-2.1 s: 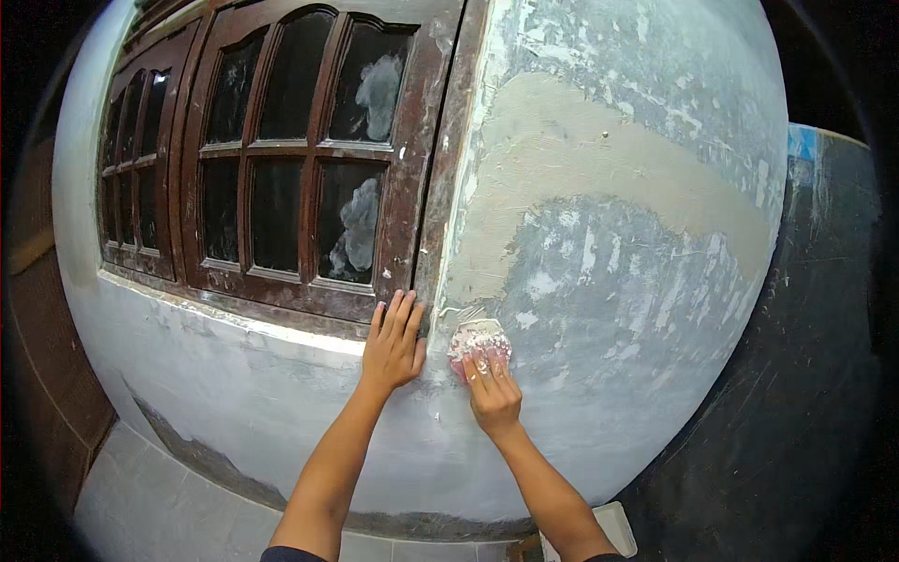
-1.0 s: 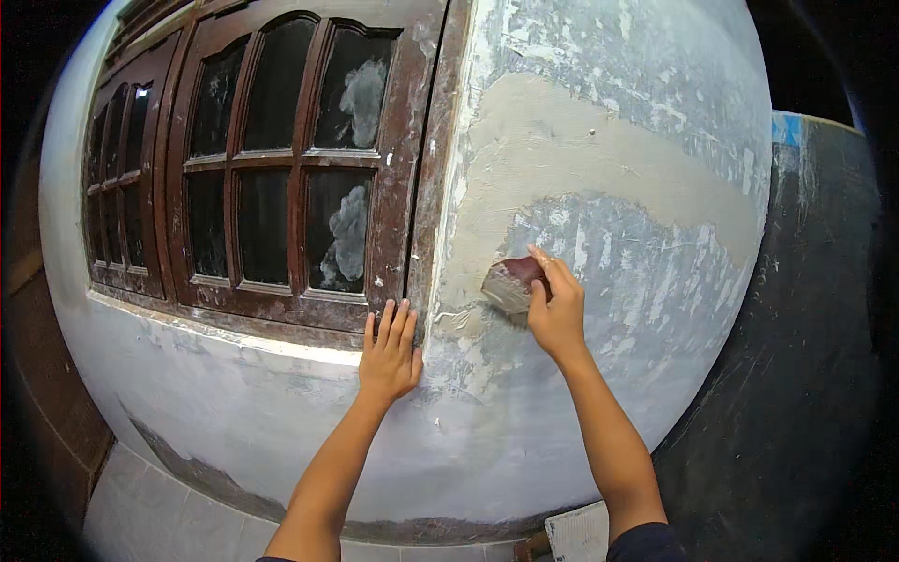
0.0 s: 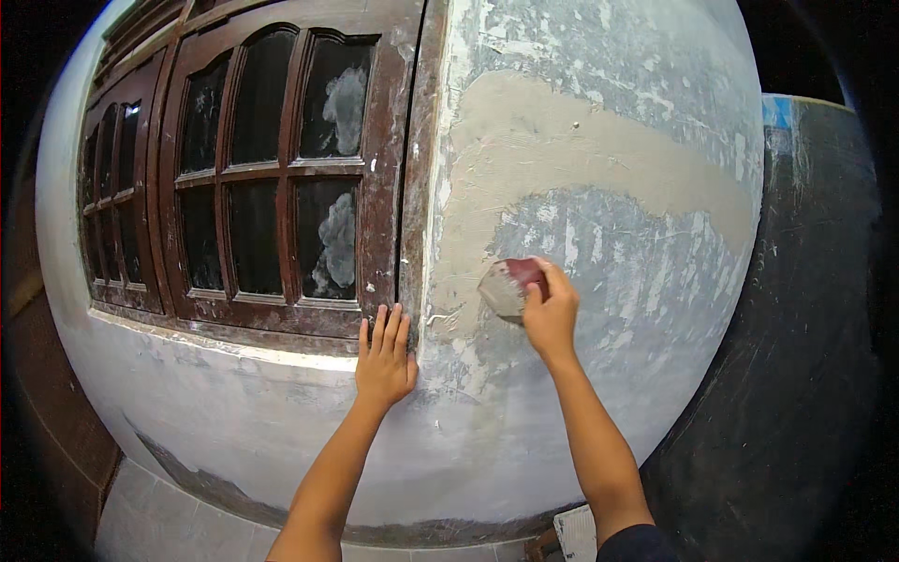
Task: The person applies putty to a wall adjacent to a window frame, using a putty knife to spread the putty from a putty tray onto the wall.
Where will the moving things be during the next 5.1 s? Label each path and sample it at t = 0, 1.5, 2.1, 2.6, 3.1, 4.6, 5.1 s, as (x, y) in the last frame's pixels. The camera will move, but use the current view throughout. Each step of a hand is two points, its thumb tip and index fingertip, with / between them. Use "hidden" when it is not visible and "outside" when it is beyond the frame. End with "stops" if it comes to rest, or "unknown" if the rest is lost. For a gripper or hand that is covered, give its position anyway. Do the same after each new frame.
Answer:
red putty scraper: (510, 287) (497, 307) (506, 303) (460, 314) (491, 289) (439, 309) (463, 295)
right hand: (536, 287)/(533, 260) (519, 310)/(521, 287) (528, 304)/(530, 283) (484, 309)/(472, 290) (517, 289)/(512, 265) (471, 297)/(459, 276) (488, 291)/(481, 271)

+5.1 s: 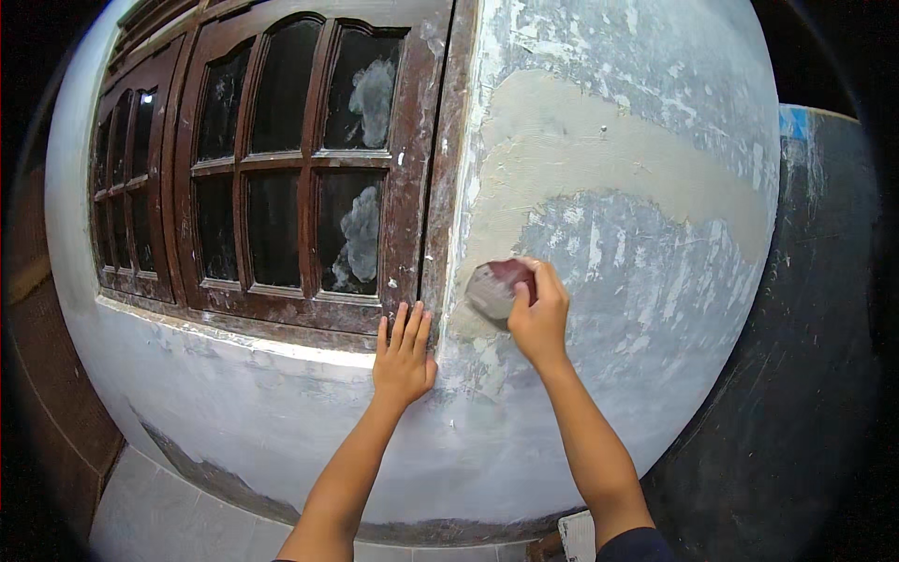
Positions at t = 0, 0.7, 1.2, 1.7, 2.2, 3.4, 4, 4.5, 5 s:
red putty scraper: (499, 288) (513, 281) (510, 284) (500, 292) (532, 287) (503, 321) (497, 315) (477, 321) (508, 327)
right hand: (523, 286)/(519, 264) (544, 282)/(549, 260) (535, 284)/(538, 263) (526, 291)/(528, 270) (546, 290)/(550, 271) (519, 331)/(532, 316) (513, 326)/(526, 311) (499, 329)/(513, 313) (526, 338)/(538, 323)

